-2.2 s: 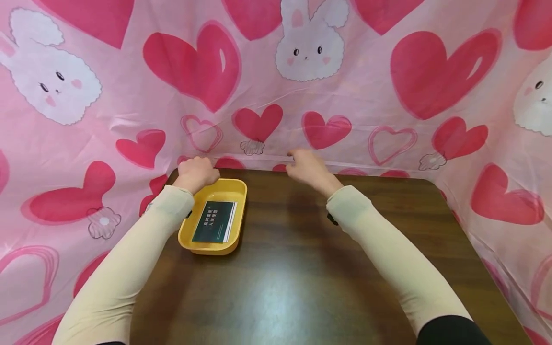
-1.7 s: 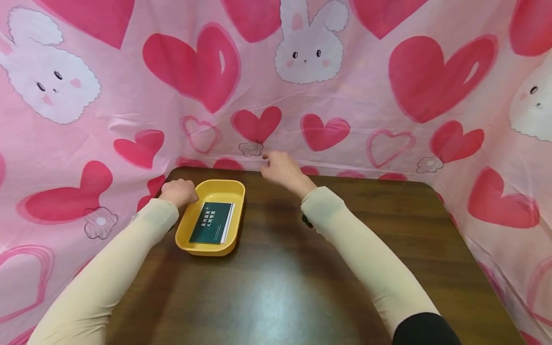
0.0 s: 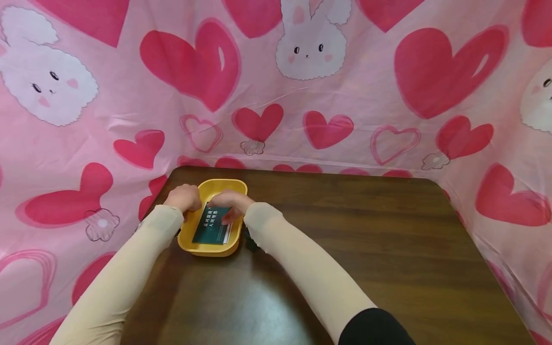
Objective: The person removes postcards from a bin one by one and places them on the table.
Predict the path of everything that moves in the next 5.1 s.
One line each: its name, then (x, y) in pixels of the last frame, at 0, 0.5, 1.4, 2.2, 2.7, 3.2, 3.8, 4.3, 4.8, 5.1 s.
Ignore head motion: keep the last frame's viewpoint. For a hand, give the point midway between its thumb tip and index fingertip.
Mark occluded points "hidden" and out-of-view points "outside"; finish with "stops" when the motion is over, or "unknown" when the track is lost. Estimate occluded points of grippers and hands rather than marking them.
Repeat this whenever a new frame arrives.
dark teal postcard with white text: (212, 223) (211, 224) (210, 224) (209, 225) (209, 225) (207, 223) (206, 220) (208, 217) (217, 204) (229, 198)

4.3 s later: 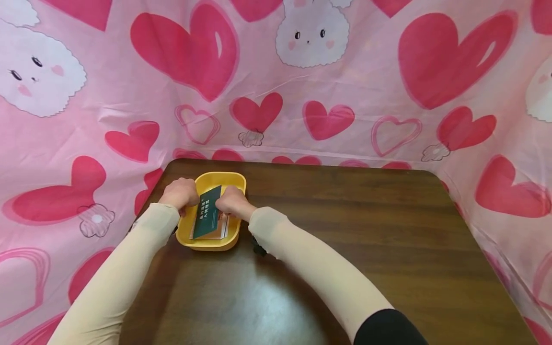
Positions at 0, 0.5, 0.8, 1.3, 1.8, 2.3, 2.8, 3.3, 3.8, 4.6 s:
dark teal postcard with white text: (207, 212) (216, 199) (228, 192) (248, 180) (266, 182) (273, 188) (271, 192) stops
right hand: (220, 208) (231, 199) (242, 190) (262, 178) (280, 183) (287, 188) (286, 191) (286, 197) stops

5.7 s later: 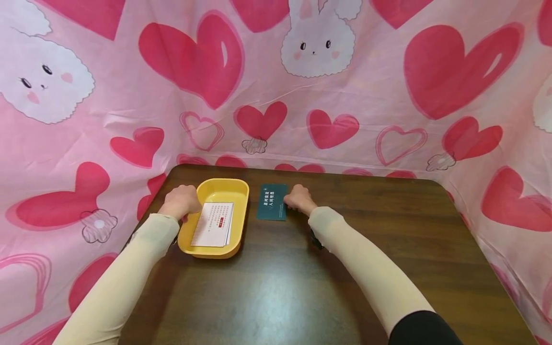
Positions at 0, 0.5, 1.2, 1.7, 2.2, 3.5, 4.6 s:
right hand: (288, 204) (288, 205) (289, 205) (289, 206) (289, 206) (251, 181) (211, 202)

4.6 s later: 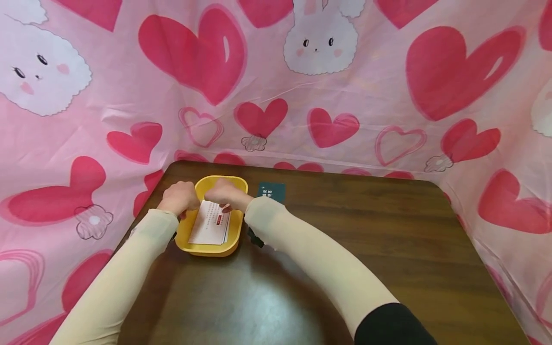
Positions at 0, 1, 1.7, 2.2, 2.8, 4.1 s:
right hand: (209, 197) (208, 211) (204, 211) (203, 209) (201, 206) (216, 215)

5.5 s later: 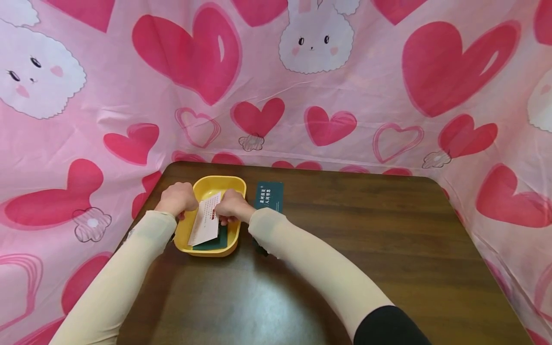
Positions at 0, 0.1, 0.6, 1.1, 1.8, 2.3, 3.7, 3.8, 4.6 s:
white postcard with red label: (205, 219) (205, 219) (206, 217) (213, 212) (223, 201) (244, 190) (292, 192) (294, 193) (297, 198)
right hand: (216, 218) (216, 218) (217, 214) (221, 209) (234, 196) (257, 186) (305, 190) (307, 191) (312, 197)

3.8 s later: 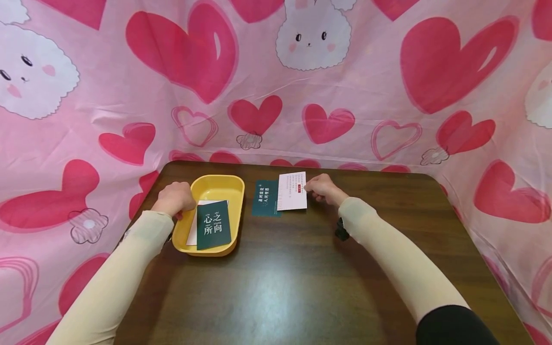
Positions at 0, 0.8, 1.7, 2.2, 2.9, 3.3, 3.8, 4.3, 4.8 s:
right hand: (305, 189) (310, 195) (312, 200) stops

